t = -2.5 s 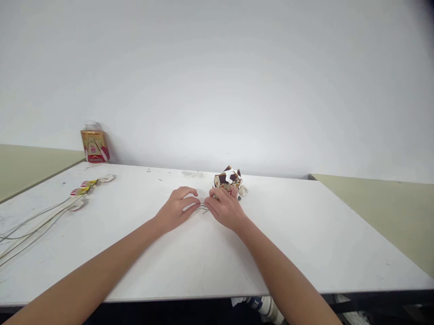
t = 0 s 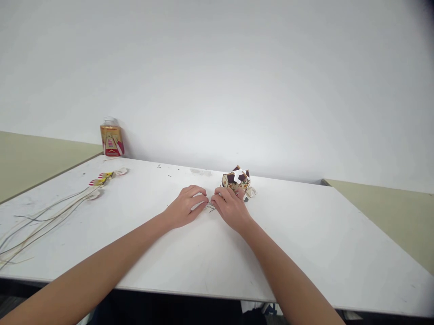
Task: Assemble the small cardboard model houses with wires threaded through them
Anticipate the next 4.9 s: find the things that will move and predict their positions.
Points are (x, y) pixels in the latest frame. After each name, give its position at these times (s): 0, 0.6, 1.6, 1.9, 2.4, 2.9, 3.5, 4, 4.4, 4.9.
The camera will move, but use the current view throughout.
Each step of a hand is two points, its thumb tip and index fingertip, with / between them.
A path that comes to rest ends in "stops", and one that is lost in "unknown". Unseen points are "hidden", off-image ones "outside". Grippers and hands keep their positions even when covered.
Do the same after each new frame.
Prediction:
left hand: (204, 203)/(208, 205) (206, 202)/(208, 204) (205, 203)/(207, 205) (204, 203)/(207, 205) (205, 203)/(206, 205) (204, 202)/(206, 205) (204, 202)/(206, 203) (204, 200)/(205, 202) (203, 200)/(204, 202) (192, 186)/(198, 190)

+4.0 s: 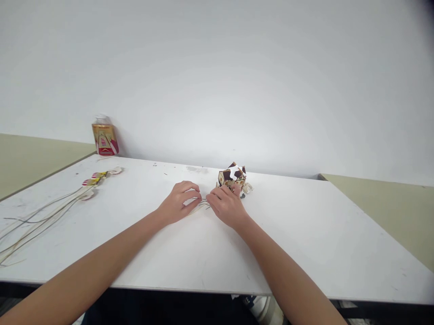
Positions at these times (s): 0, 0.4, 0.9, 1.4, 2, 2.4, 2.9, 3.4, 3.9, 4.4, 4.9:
left hand: (199, 198)/(200, 200) (198, 198)/(199, 200) (186, 184)/(192, 188) (199, 199)/(201, 200) (199, 195)/(200, 196) (200, 197)/(201, 198) (198, 195)/(199, 196) (197, 194)/(200, 194) (203, 199)/(206, 200) stops
right hand: (213, 196)/(212, 200) (214, 195)/(212, 200) (214, 194)/(212, 198) (214, 193)/(213, 198) (223, 188)/(222, 192) (222, 191)/(220, 192) (220, 193)/(220, 192) (210, 197)/(213, 199) (204, 202)/(210, 204) stops

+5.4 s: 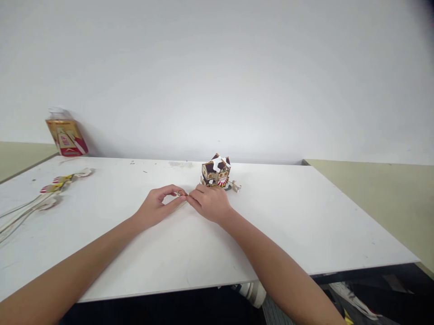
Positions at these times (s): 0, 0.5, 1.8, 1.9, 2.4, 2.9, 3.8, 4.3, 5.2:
left hand: (185, 197)/(184, 198) (184, 196)/(184, 197) (184, 194)/(186, 200) (184, 195)/(186, 202) (182, 199)/(190, 198) (178, 196)/(186, 195) (182, 199)/(186, 197) (185, 200)/(178, 202) (184, 197)/(186, 188)
right hand: (187, 196)/(195, 200) (186, 198)/(193, 198) (192, 193)/(194, 194) (193, 194)/(195, 195) (194, 194)/(195, 197) (198, 191)/(198, 194) (188, 198)/(190, 199) (189, 199)/(184, 199) (234, 162)/(232, 163)

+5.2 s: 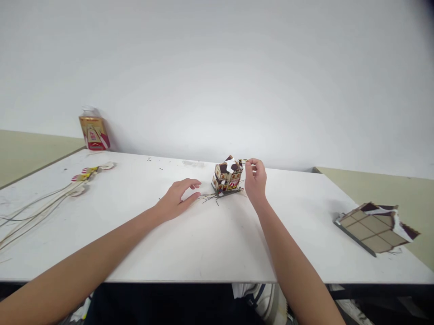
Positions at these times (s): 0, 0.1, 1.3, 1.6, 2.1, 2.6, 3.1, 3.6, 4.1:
cardboard model house with striped awning and wires: (227, 177) (227, 177) (201, 175) (198, 175) (196, 168) (206, 177) (205, 182) (202, 182) (200, 178)
small yellow striped awning piece with wire: (243, 188) (244, 188) (255, 199) (257, 201) (253, 205) stops
left hand: (198, 194)/(200, 185) (199, 194)/(200, 185) (195, 179)/(187, 169) (191, 175)/(182, 170) (191, 175)/(178, 165) (202, 191)/(187, 169) (202, 193)/(188, 168) (199, 193)/(187, 167) (204, 185)/(184, 165)
right hand: (248, 164)/(246, 165) (249, 163)/(247, 165) (226, 174)/(224, 175) (231, 180)/(229, 183) (216, 191)/(215, 183) (216, 174)/(212, 175) (215, 175)/(211, 178) (207, 188)/(208, 181) (206, 191)/(205, 179)

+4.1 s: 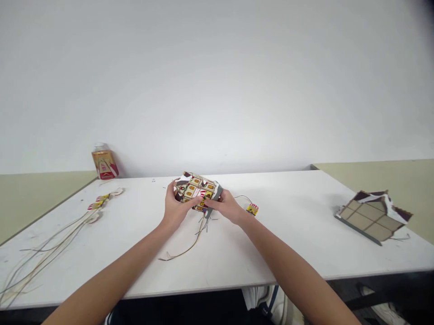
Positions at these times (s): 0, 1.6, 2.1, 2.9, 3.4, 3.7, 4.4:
cardboard model house with brown and white roof: (372, 216) (372, 216) (372, 216) (269, 178) (186, 185) (193, 188) (194, 194)
right hand: (203, 202)/(202, 192) (216, 185)/(218, 173) (334, 188)/(393, 187) (266, 181)/(313, 156) (187, 189)/(206, 163) (224, 182)/(225, 176) (235, 195)/(234, 197)

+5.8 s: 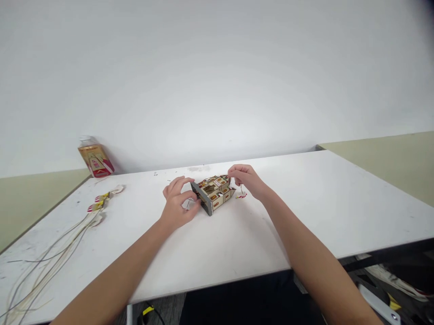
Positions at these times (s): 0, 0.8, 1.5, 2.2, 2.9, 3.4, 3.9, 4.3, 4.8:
cardboard model house with brown and white roof: (213, 193) (211, 194) (209, 194) (211, 194) (211, 193) (211, 193) (210, 193) (222, 196) (221, 196)
small yellow striped awning piece with wire: (241, 194) (229, 187) (227, 185) (225, 183) (241, 196) (236, 199) (233, 180) (236, 175) (231, 180)
left hand: (198, 201)/(195, 204) (203, 197)/(202, 196) (203, 196)/(199, 197) (194, 204)/(192, 207) (184, 189)/(184, 198) (181, 185)/(182, 188) (187, 189)/(184, 196) (192, 199)/(190, 206) (185, 202)/(182, 211)
right hand: (230, 175)/(232, 179) (225, 189)/(225, 192) (215, 187)/(212, 192) (227, 187)/(216, 180) (239, 193)/(235, 194) (234, 200)/(229, 195) (228, 172)/(227, 170) (232, 165)/(234, 162) (232, 171)/(226, 169)

